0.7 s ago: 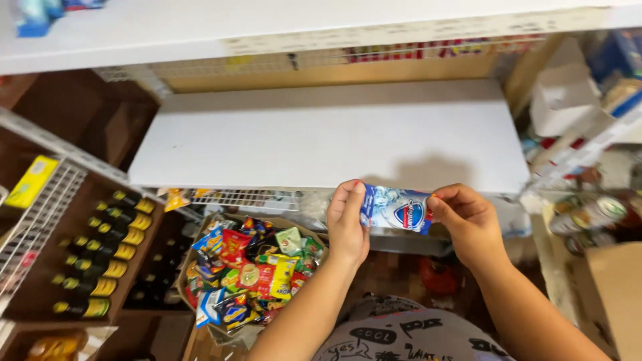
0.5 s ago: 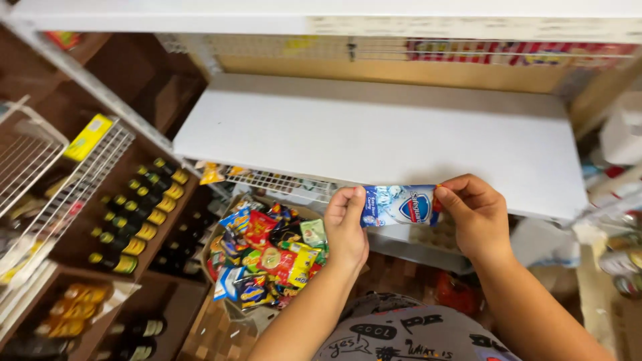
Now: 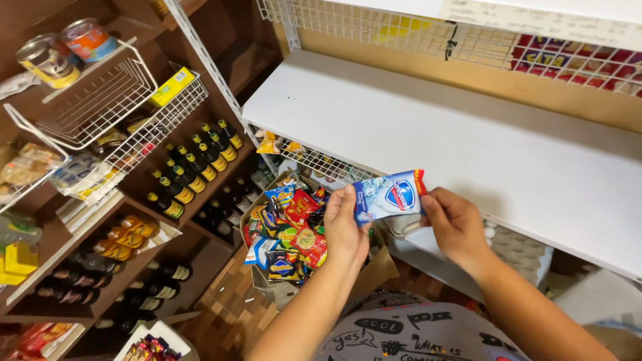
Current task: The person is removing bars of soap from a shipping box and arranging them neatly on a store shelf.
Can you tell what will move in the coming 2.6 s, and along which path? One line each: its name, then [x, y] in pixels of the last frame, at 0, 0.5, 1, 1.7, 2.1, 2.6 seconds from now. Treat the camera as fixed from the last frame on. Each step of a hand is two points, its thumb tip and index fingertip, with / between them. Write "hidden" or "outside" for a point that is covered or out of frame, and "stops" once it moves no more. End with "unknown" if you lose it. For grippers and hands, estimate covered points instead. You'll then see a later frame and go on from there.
blue Safeguard soap packet: [389, 197] [380, 222] [374, 208] [361, 201] [354, 206] [350, 209]
left hand: [346, 188]/[352, 193] [367, 220]/[380, 207] [380, 214]/[378, 199] [328, 181]/[340, 183] [340, 182]/[340, 179] [340, 182]/[338, 182]
right hand: [424, 202]/[419, 215] [394, 202]/[397, 208] [387, 191]/[383, 185] [387, 185]/[378, 173] [367, 220]/[368, 205] [360, 203]/[358, 194]

